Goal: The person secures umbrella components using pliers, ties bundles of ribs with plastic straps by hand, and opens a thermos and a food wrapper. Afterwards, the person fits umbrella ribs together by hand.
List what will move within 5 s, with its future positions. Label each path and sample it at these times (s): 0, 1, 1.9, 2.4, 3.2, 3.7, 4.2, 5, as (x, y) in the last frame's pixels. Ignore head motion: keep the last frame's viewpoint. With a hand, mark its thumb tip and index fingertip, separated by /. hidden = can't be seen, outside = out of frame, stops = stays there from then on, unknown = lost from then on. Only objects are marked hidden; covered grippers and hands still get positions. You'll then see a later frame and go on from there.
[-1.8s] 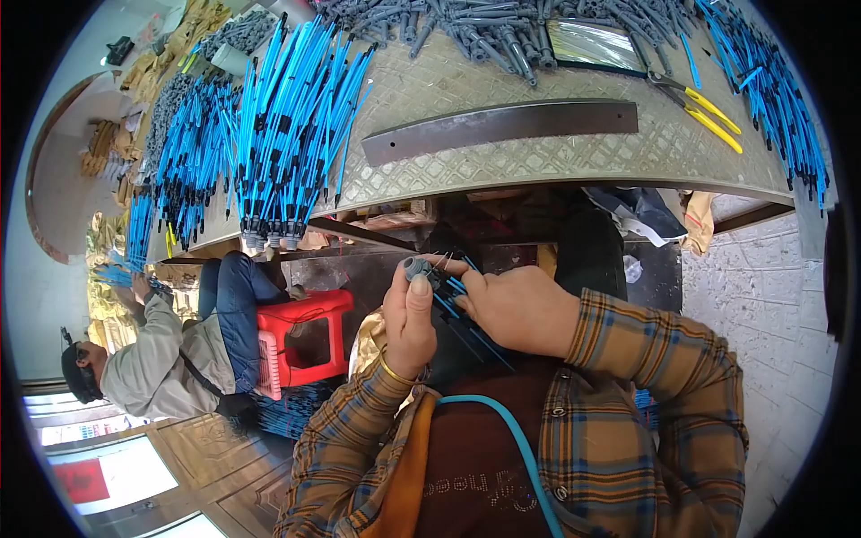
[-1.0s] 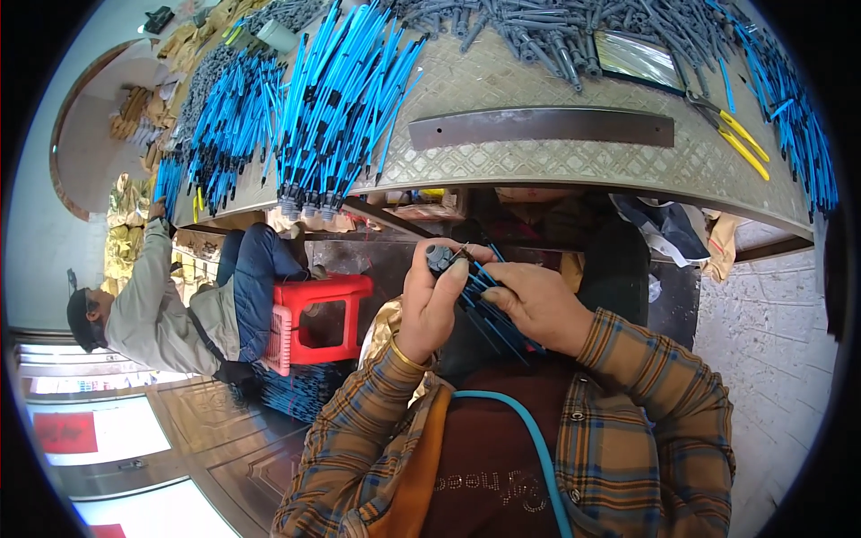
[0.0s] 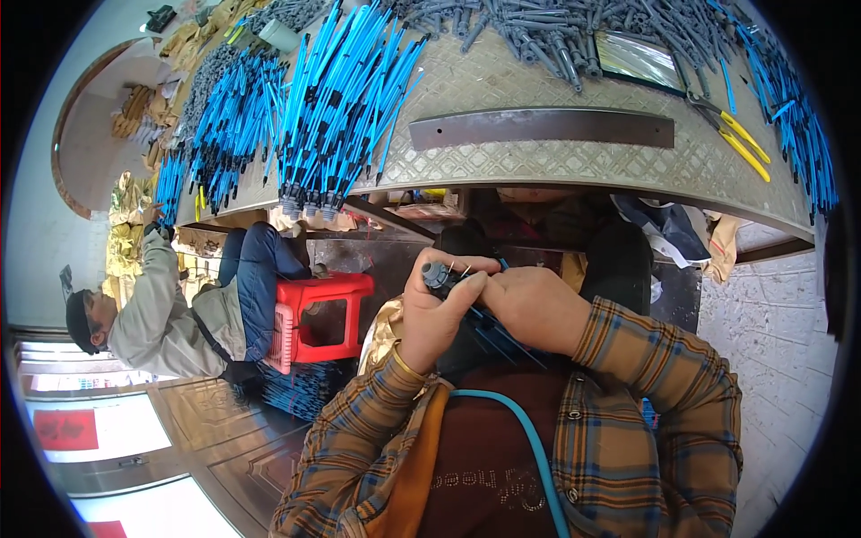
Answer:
bundle of blue umbrella ribs with gray runner: (474, 309) (504, 274) (475, 295) (506, 276) (508, 264) (507, 276) (493, 304) (509, 307)
yellow-handled pliers: (727, 128) (727, 128) (727, 128) (727, 128) (727, 128) (727, 128) (556, 268) (570, 301)
left hand: (472, 277)/(467, 267) (519, 270)/(512, 263) (509, 298)/(491, 287) (533, 280)/(514, 268) (538, 269)/(515, 266) (537, 285)/(515, 278) (528, 317)/(510, 304) (529, 324)/(520, 308)
right hand: (492, 305)/(493, 295) (536, 292)/(531, 284) (502, 283)/(501, 275) (525, 293)/(519, 266) (736, 157)/(736, 117) (740, 170)/(745, 154) (626, 246)/(613, 231) (623, 309)/(614, 294)

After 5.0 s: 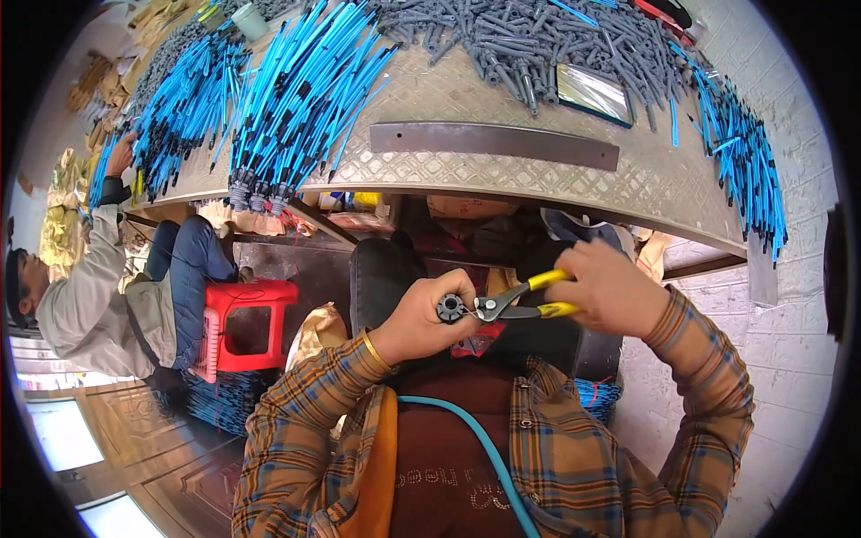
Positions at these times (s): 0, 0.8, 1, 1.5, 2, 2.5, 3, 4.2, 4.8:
bundle of blue umbrella ribs with gray runner: (453, 311) (456, 320) (453, 326) (451, 319) (436, 315) (425, 291) (423, 288) (427, 293) (421, 311)
yellow-handled pliers: (522, 300) (532, 325) (523, 352) (517, 356) (508, 357) (504, 326) (496, 312) (492, 314) (485, 344)
left hand: (474, 327)/(465, 312) (478, 343)/(464, 314) (477, 362)/(466, 323) (476, 358)/(479, 315) (468, 351)/(462, 315) (447, 329)/(452, 288) (447, 326)/(456, 279) (459, 332)/(461, 282) (458, 352)/(455, 313)
right hand: (564, 312)/(556, 298) (557, 350)/(559, 336) (539, 364)/(533, 373) (536, 387)/(510, 358) (532, 373)/(506, 378) (529, 347)/(508, 334) (533, 349)/(512, 314) (536, 341)/(523, 318) (522, 376)/(498, 368)

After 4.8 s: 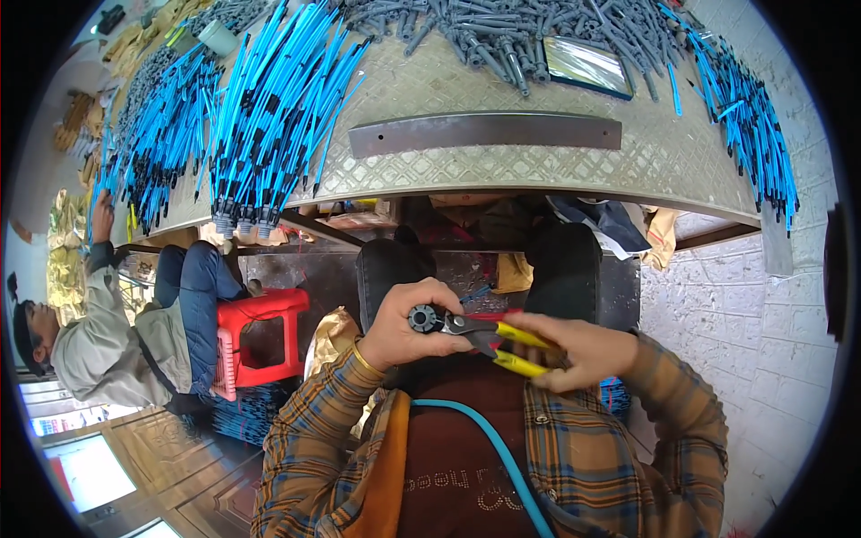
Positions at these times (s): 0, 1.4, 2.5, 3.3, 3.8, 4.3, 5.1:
bundle of blue umbrella ribs with gray runner: (426, 319) (447, 311) (424, 318) (431, 320) (432, 317) (436, 310) (444, 308)
yellow-handled pliers: (498, 342) (519, 324) (478, 295) (480, 273) (478, 280) (513, 343) (523, 342)
left hand: (469, 358)/(462, 316) (486, 334)/(478, 309) (431, 311)/(416, 289) (440, 320)/(441, 274) (445, 318)/(446, 277) (470, 345)/(472, 298) (471, 351)/(475, 311)
right hand: (537, 376)/(513, 367) (536, 350)/(542, 326) (490, 322)/(471, 293) (523, 286)/(494, 266) (532, 289)/(508, 275) (543, 347)/(534, 343) (565, 375)/(510, 356)

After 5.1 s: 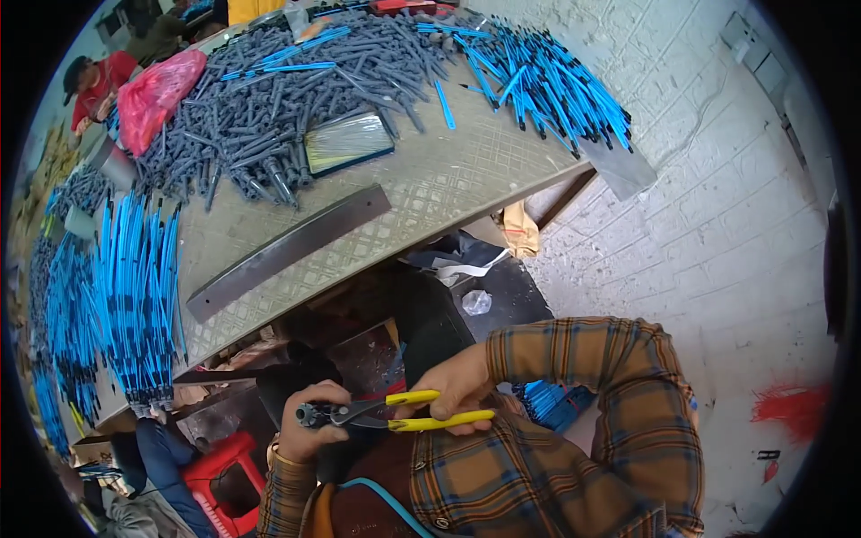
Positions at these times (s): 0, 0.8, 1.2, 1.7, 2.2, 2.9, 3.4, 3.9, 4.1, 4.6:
bundle of blue umbrella ribs with gray runner: (315, 416) (343, 398) (323, 397) (324, 404) (320, 401) (322, 402) (327, 413) (323, 408) (324, 402) (328, 414)
yellow-handled pliers: (393, 412) (419, 407) (388, 410) (394, 411) (392, 405) (390, 411) (390, 404) (380, 400) (373, 390) (358, 386)
left hand: (351, 439)/(343, 406) (374, 422)/(365, 385) (357, 423)/(349, 384) (357, 429)/(350, 394) (352, 426)/(344, 388) (357, 431)/(354, 387) (366, 434)/(363, 403) (354, 416)/(346, 399) (357, 410)/(347, 396) (326, 408)/(318, 369)
right hand: (435, 423)/(397, 424) (453, 412)/(426, 402) (430, 412)/(408, 422) (438, 425)/(401, 431) (428, 412)/(404, 415) (423, 415)/(427, 429) (412, 405)/(417, 412) (402, 416)/(403, 407) (397, 407)/(402, 392) (392, 403)/(390, 383)

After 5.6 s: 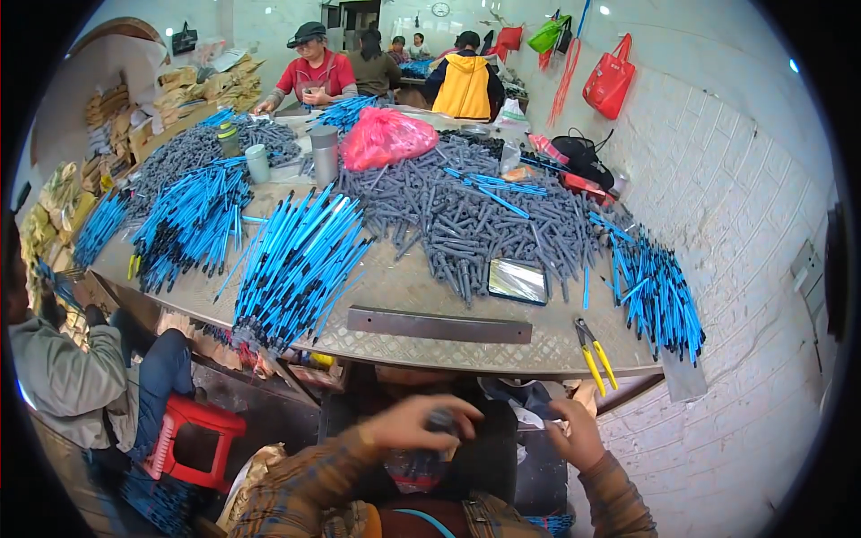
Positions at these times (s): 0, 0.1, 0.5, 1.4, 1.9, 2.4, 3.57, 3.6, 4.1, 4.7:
bundle of blue umbrella ribs with gray runner: (437, 422) (388, 417) (416, 452) (384, 486) (385, 487) (390, 489) (417, 478) (417, 479) (396, 490) (399, 496)
gray notched umbrella hub: hidden hidden hidden hidden hidden hidden (422, 406) (417, 419) (397, 473) (402, 477)
left hand: (450, 447)/(472, 415) (364, 409)/(384, 372) (313, 394)/(340, 386) (372, 485)/(382, 490) (376, 482)/(390, 483) (383, 479)/(398, 476) (414, 408)/(424, 392) (411, 422)/(421, 407) (388, 471)/(396, 464) (384, 490)/(399, 472)
right hand: (544, 430)/(552, 405) (517, 442)/(526, 404) (419, 449)/(404, 410) (435, 492)/(386, 435) (394, 500)/(372, 470) (389, 501)/(376, 486) (420, 485)/(414, 478) (419, 486)/(412, 478) (401, 495)/(398, 483) (401, 497)/(398, 484)

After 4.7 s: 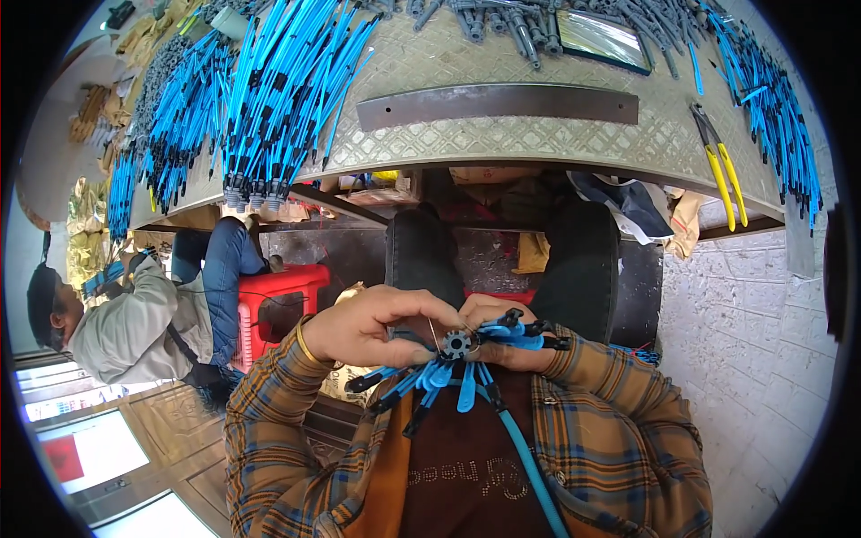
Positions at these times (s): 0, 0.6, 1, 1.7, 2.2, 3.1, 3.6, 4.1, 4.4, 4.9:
bundle of blue umbrella ribs with gray runner: (457, 366) (472, 372) (469, 368) (466, 367) (513, 338) (519, 185) (455, 215) (469, 226) (486, 239) (468, 253)
left hand: (430, 367)/(453, 336) (458, 367)/(459, 333) (454, 368)/(460, 334) (448, 370)/(455, 338) (466, 373)/(471, 328) (459, 284)/(416, 199) (464, 247)/(431, 195) (456, 265)/(443, 219) (454, 281)/(454, 243) (454, 281)/(440, 257)
right hand: (463, 362)/(462, 340) (470, 357)/(465, 331) (474, 349)/(468, 323) (469, 353)/(472, 330) (483, 313)/(473, 293) (506, 237)/(492, 204) (474, 276)/(466, 239) (491, 279)/(476, 246) (514, 245)/(497, 234) (475, 274)/(470, 256)

